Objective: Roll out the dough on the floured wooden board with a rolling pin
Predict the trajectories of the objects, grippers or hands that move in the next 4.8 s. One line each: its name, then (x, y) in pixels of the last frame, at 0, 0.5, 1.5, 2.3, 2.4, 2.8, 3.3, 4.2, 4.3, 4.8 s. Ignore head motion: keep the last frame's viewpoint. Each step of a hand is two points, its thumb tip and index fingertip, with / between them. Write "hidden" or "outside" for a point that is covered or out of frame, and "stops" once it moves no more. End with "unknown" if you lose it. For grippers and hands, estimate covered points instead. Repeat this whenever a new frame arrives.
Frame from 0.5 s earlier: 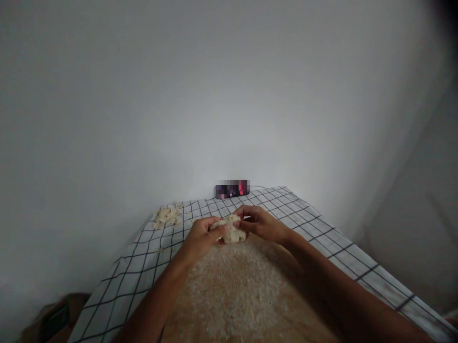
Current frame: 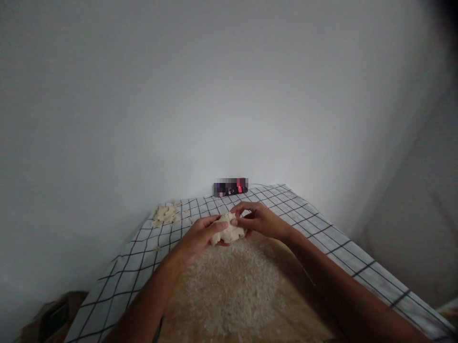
lump of pale dough: (228, 230) (242, 265) (244, 269) (220, 254) (221, 238) (240, 265) (239, 277) (243, 252) (246, 287) (242, 281)
wooden rolling pin: (222, 227) (222, 227) (222, 223) (228, 209) (229, 209) (229, 208) (231, 199) (249, 191) (250, 193) (251, 196)
right hand: (229, 226)/(230, 219) (233, 209)/(238, 218) (243, 223)/(240, 219) (244, 213)/(243, 211) (244, 213)/(243, 211) (245, 212)/(243, 211) (245, 206)/(243, 206) (261, 202)/(263, 214) stops

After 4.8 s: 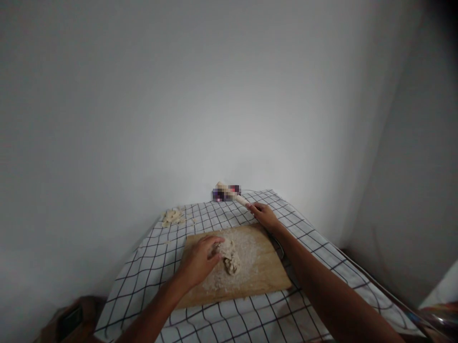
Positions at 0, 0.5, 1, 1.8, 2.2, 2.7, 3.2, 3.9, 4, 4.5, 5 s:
wooden rolling pin: (239, 198) (238, 198) (238, 198) (221, 251) (226, 244) (226, 242) (227, 248) (227, 250) (228, 250) (230, 263) (228, 246)
left hand: (219, 255)/(226, 244) (224, 250)/(224, 239) (222, 253)/(226, 243) (208, 233)/(211, 222) (214, 225)/(215, 222) (213, 223)/(213, 222) (210, 234)/(214, 225) (210, 243)/(214, 234) (212, 242)/(215, 233) (216, 257)/(220, 238) (214, 234)/(217, 227)
right hand: (247, 204)/(252, 215) (247, 204)/(251, 215) (247, 204)/(252, 215) (226, 243)/(243, 248) (236, 230)/(236, 225) (236, 226)/(234, 222) (241, 237)/(238, 233) (240, 237)/(239, 229) (240, 237)/(238, 235) (248, 252)/(240, 250) (239, 229)/(236, 225)

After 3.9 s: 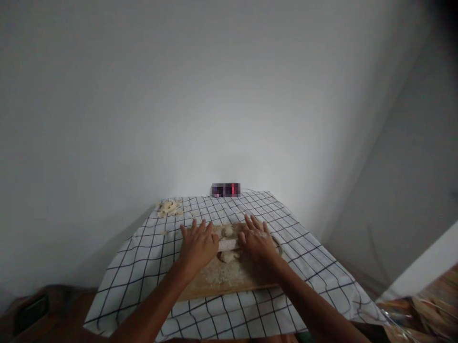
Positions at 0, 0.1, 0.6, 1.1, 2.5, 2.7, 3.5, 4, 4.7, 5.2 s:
wooden rolling pin: (227, 245) (228, 245) (230, 257) (227, 241) (227, 242) (225, 235) (226, 240) (230, 240) (227, 242) (225, 233)
left hand: (211, 236)/(214, 228) (213, 236)/(215, 228) (217, 251)/(221, 233) (214, 228)/(216, 222) (216, 233)/(213, 228) unknown
right hand: (241, 233)/(239, 225) (241, 233)/(236, 231) (249, 248)/(239, 245) (239, 225)/(235, 221) (242, 231)/(240, 228) (238, 222)/(237, 221) unknown

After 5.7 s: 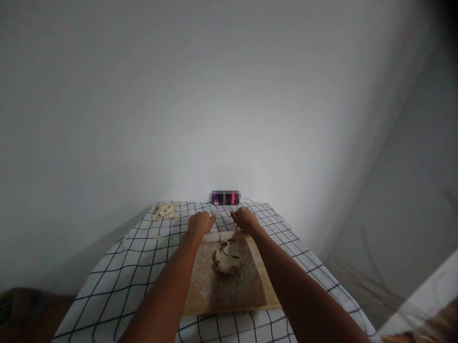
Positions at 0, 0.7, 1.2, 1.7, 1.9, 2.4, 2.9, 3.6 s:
lump of pale dough: (226, 258) (226, 258) (226, 258) (226, 261) (226, 261) (227, 256) (225, 238) (229, 251)
wooden rolling pin: (223, 236) (223, 243) (224, 247) (224, 256) (225, 257) (225, 251) (224, 238) (226, 246)
left hand: (216, 214)/(208, 224) (213, 220)/(208, 227) (212, 231)/(210, 231) (210, 246)/(211, 246) (210, 249)/(210, 249) (212, 241)/(213, 236) (213, 224)/(211, 226) (225, 246)/(227, 247)
right hand: (232, 212)/(234, 220) (237, 227)/(237, 230) (242, 238)/(237, 235) (242, 243)/(238, 243) (243, 245)/(238, 244) (242, 244)/(239, 242) (239, 226)/(238, 227) (241, 229)/(239, 232)

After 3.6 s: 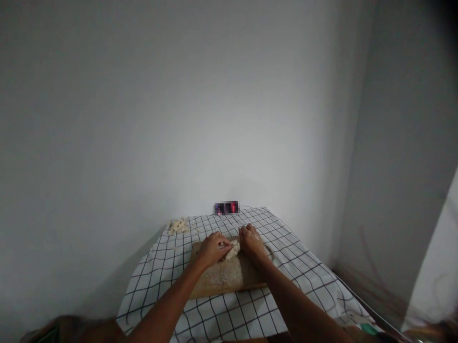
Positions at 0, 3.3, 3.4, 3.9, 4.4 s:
wooden rolling pin: (230, 247) (231, 232) (233, 230) stops
left hand: (228, 246)/(230, 247) (200, 225)/(198, 222) (210, 233)/(209, 232) (226, 267)/(232, 259) (217, 260)/(216, 249)
right hand: (241, 231)/(241, 234) (256, 219)/(247, 237) (258, 219)/(248, 236) stops

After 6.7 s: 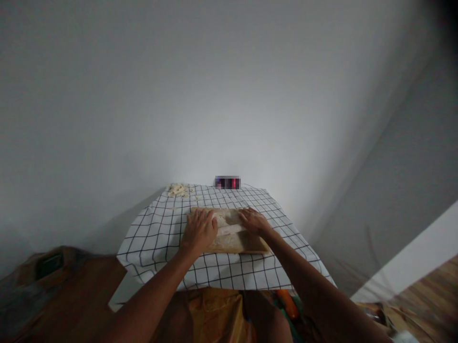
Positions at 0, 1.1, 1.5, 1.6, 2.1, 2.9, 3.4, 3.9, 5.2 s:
wooden rolling pin: (225, 231) (228, 237) (227, 240) (227, 236) (223, 227) (226, 235) (221, 225) (224, 230) (228, 230)
left hand: (214, 219)/(215, 214) (218, 232)/(220, 219) (218, 236)/(218, 222) (215, 229)/(214, 217) (211, 219)/(208, 208) (218, 232)/(217, 220) (212, 212)/(206, 204) (214, 223)/(214, 214) (221, 233)/(223, 229)
right hand: (240, 216)/(236, 215) (245, 230)/(241, 227) (245, 233)/(246, 235) (243, 224)/(244, 225) (236, 212)/(234, 213) (243, 227)/(240, 221) (233, 213)/(231, 211) (238, 217)/(237, 217) (237, 228)/(239, 226)

